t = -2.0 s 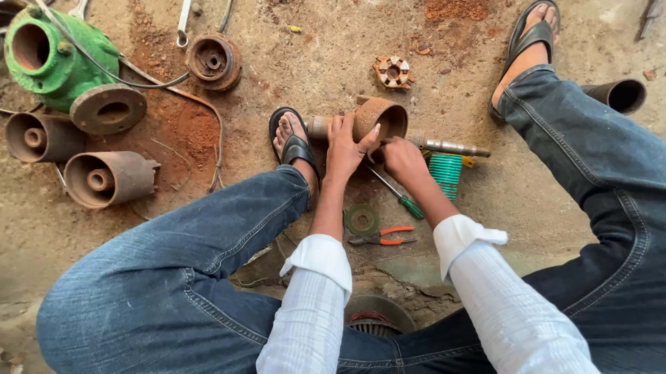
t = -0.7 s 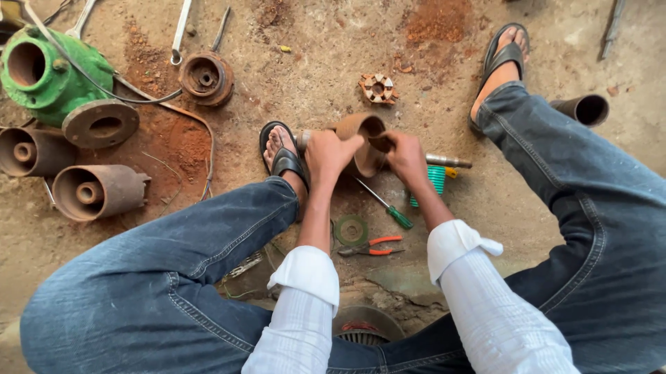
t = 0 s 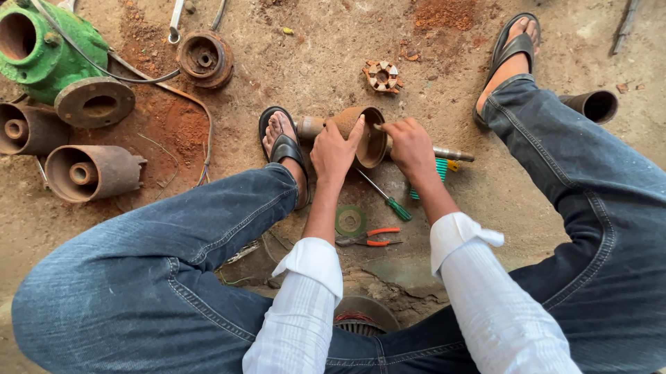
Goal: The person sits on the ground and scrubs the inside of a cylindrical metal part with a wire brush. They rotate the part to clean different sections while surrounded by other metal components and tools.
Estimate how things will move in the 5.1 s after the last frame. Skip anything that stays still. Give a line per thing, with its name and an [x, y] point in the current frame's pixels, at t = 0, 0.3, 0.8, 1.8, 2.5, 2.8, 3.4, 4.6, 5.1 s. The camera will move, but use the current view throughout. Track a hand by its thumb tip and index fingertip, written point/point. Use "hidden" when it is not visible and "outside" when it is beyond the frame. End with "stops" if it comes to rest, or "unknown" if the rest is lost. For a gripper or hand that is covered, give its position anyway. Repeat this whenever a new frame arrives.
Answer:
small flat abrasive scrubber: [379, 128] hidden hidden hidden hidden [379, 137] [374, 142] hidden hidden
right hand: [397, 135]/[385, 125] [379, 142]/[380, 137] [378, 138]/[379, 136] [375, 151]/[376, 149] [376, 153]/[376, 151] [382, 142]/[378, 134] [375, 152]/[371, 145] [377, 143]/[382, 144] [377, 145]/[375, 135]

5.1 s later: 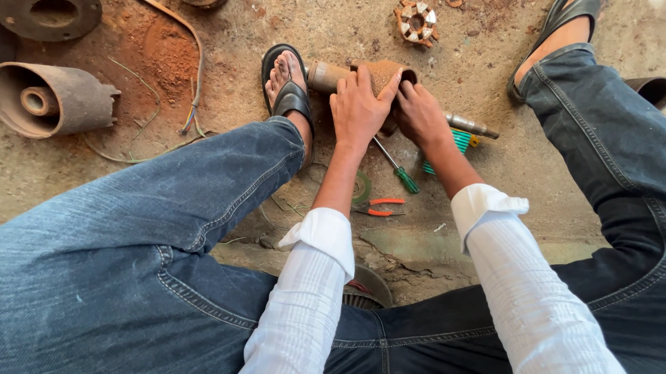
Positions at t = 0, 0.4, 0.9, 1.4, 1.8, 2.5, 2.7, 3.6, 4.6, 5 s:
small flat abrasive scrubber: hidden [399, 111] hidden hidden hidden hidden hidden hidden [402, 97] [386, 121]
right hand: [399, 111]/[399, 99] [401, 122]/[386, 110] [396, 111]/[393, 100] [402, 114]/[406, 114] [393, 125]/[399, 120] [394, 127]/[395, 117] [407, 106]/[408, 100] [400, 116]/[401, 118] [408, 105]/[406, 102] [389, 133]/[387, 128]

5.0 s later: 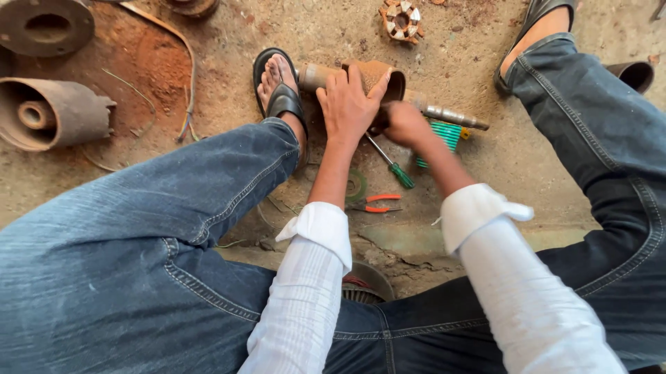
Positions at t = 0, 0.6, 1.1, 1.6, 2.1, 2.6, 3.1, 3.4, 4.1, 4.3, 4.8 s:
small flat abrasive scrubber: [379, 118] [380, 116] [380, 113] [384, 109] [388, 98] [398, 91] [421, 102] [415, 100] stops
left hand: [387, 77]/[355, 71] [389, 70]/[357, 62] [387, 72]/[357, 71] [387, 72]/[355, 64] [386, 72]/[356, 67] [389, 71]/[359, 72] [393, 66]/[357, 61] [395, 88]/[355, 72] [396, 77]/[364, 64] [401, 73]/[367, 61] [401, 59]/[370, 61]
right hand: [382, 130]/[380, 125] [381, 128]/[380, 121] [388, 119]/[386, 119] [389, 119]/[387, 119] [391, 108]/[390, 108] [400, 96]/[396, 93] [424, 95]/[424, 91] [419, 98]/[417, 89] [417, 94]/[418, 88] [417, 93]/[417, 88] [416, 89]/[417, 82]

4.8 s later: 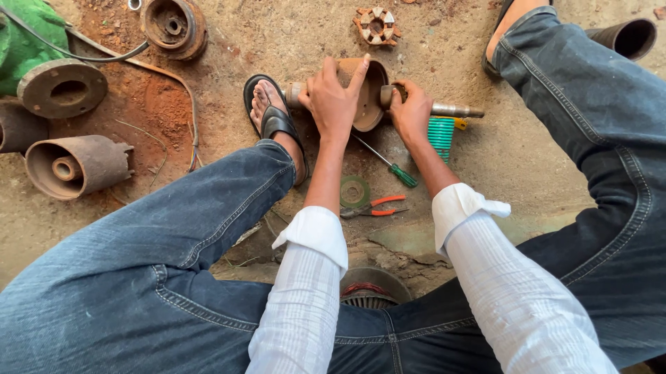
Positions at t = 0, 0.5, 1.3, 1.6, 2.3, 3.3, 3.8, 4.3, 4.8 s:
rusty cylindrical metal housing: [358, 92] [361, 89] [357, 100] [357, 120] [357, 104] [347, 101] [348, 103] [361, 102] [361, 100]
small flat abrasive scrubber: [395, 93] [400, 92] [374, 92] [381, 99] [383, 118] hidden hidden hidden [382, 110]
left hand: [367, 64]/[342, 71] [353, 94]/[340, 58] [356, 88]/[351, 71] [358, 110]/[363, 89] [365, 66]/[340, 51] [356, 86]/[348, 74] [356, 84]/[341, 71] [368, 92]/[363, 76] [367, 93]/[361, 77]
right hand: [394, 88]/[395, 81] [397, 90]/[396, 83] [383, 102]/[374, 88] [383, 98]/[380, 90] [396, 125]/[379, 107] [373, 115]/[365, 109] [374, 108]/[364, 98] [387, 118]/[385, 116] [390, 122]/[388, 122]

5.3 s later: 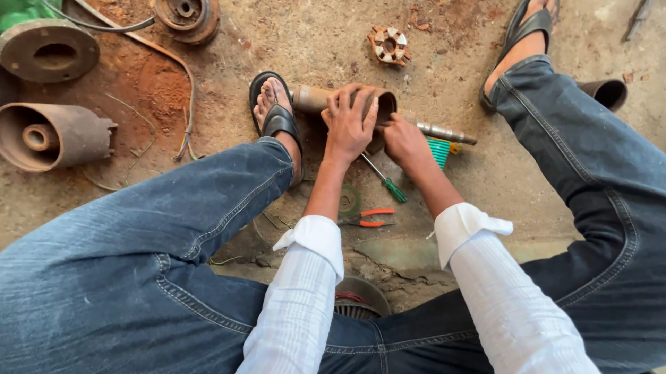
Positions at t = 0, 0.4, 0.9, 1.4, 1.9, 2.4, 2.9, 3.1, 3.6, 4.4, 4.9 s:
right hand: [392, 135]/[383, 132] [384, 146]/[377, 139] [386, 144]/[378, 135] [386, 137]/[385, 130] [381, 145]/[376, 138] [385, 140]/[381, 133] [382, 142]/[375, 134] [394, 136]/[383, 128] [386, 135]/[379, 129] stops

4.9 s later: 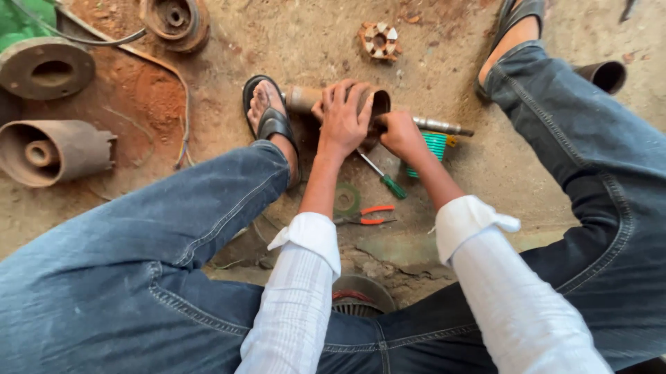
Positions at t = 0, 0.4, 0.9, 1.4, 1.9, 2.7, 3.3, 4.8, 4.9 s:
rusty cylindrical metal housing: [363, 113] [362, 115] [364, 110] [367, 108] [367, 111] [362, 115] [362, 115] [363, 102] [364, 95]
small flat abrasive scrubber: [379, 127] hidden hidden hidden hidden hidden [394, 160] [373, 169] [373, 169]
left hand: [371, 99]/[367, 85] [373, 103]/[369, 86] [372, 103]/[368, 87] [374, 102]/[371, 85] [374, 108]/[371, 90] [369, 105]/[364, 90] [371, 99]/[365, 83] [381, 77]/[360, 70] [386, 70]/[365, 51]
right hand: [381, 130]/[377, 125] [366, 143]/[368, 137] [367, 142]/[365, 135] [367, 138]/[371, 132] [363, 139]/[364, 131] [365, 140]/[367, 133] [391, 171]/[399, 160] [385, 118]/[390, 116] [383, 115]/[388, 112]

